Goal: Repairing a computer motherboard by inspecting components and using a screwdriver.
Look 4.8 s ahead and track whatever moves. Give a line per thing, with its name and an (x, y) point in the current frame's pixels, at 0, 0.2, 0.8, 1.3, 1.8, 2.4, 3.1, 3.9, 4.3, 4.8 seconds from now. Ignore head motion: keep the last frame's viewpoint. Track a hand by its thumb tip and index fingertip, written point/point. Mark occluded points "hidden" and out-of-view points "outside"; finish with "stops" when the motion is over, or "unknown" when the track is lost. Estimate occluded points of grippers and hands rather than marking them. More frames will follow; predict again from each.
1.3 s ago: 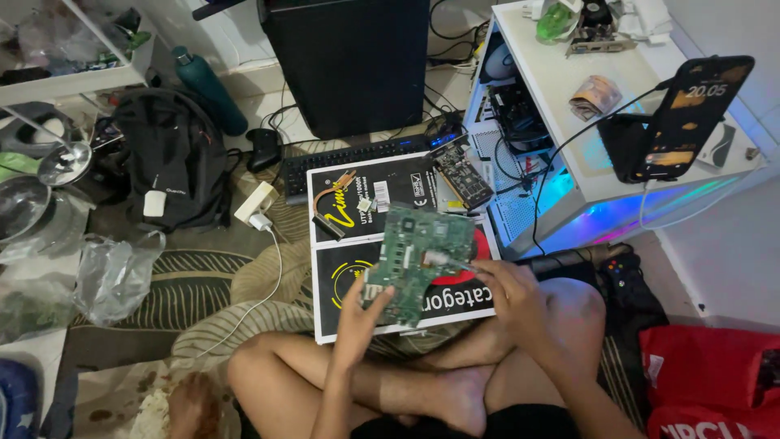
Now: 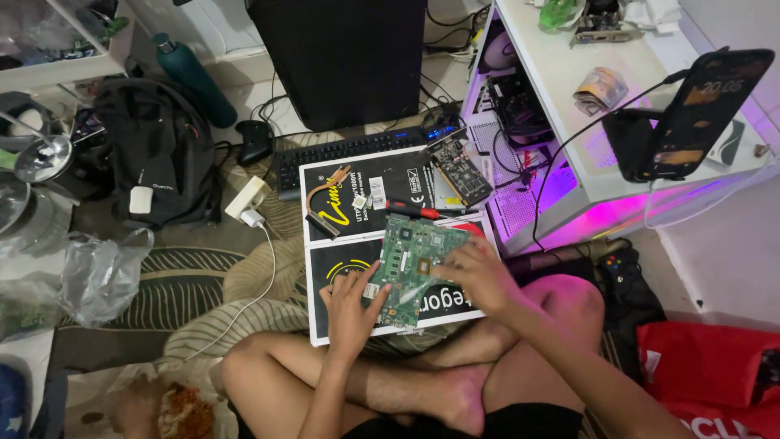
green laptop motherboard: (418, 266) (418, 266) (416, 265) (416, 268) (416, 267) (411, 269) (407, 256) (424, 245) (427, 253) (423, 256)
white toothbrush: (427, 284) (430, 270) (429, 279) (432, 245) (421, 233) (407, 270) (436, 262) (471, 253) stops
left hand: (392, 288)/(380, 264) (391, 287)/(379, 264) (389, 287)/(377, 264) (388, 289)/(378, 265) (386, 289)/(377, 265) (388, 291)/(372, 264) (378, 290)/(354, 262) (395, 277)/(393, 265) (397, 273)/(396, 267) (405, 280)/(406, 274)
right hand: (444, 263)/(446, 261) (466, 266)/(440, 259) (459, 265)/(440, 262) (460, 253)/(439, 248) (441, 236)/(424, 236) (445, 252)/(420, 250) (469, 258)/(463, 239) (477, 262)/(474, 249) (481, 265)/(480, 253) (495, 251)/(483, 248)

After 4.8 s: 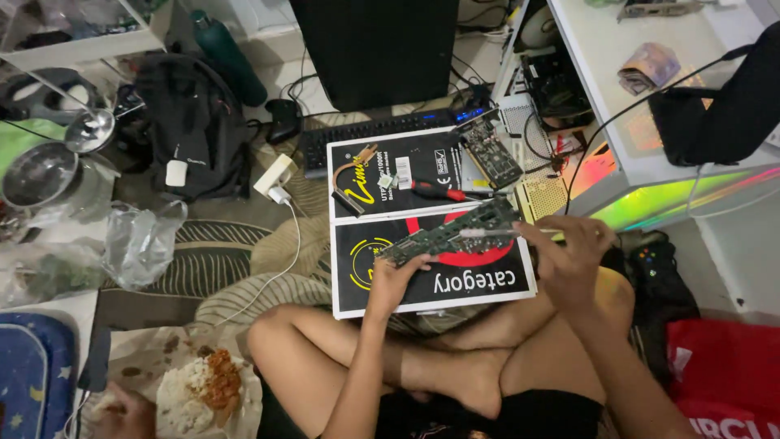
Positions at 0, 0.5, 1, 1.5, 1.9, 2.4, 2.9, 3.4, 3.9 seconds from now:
white toothbrush: (500, 232) (501, 231) (490, 229) (475, 238) (479, 231) (478, 235) (488, 237) (484, 228) (515, 222)
left hand: (431, 257)/(432, 252) (439, 254)/(437, 264) (428, 253)/(434, 248) (428, 252)/(434, 246) (428, 253)/(433, 246) (429, 254)/(432, 249) (427, 258)/(429, 252) (427, 258)/(429, 248) (412, 249)/(418, 243)
right hand: (528, 231)/(515, 228) (540, 226)/(509, 226) (538, 237)/(510, 219) (516, 233)/(496, 221) (521, 229)/(498, 216) (515, 229)/(492, 226) (536, 246)/(510, 227) (527, 232)/(501, 218) (518, 244)/(519, 231)

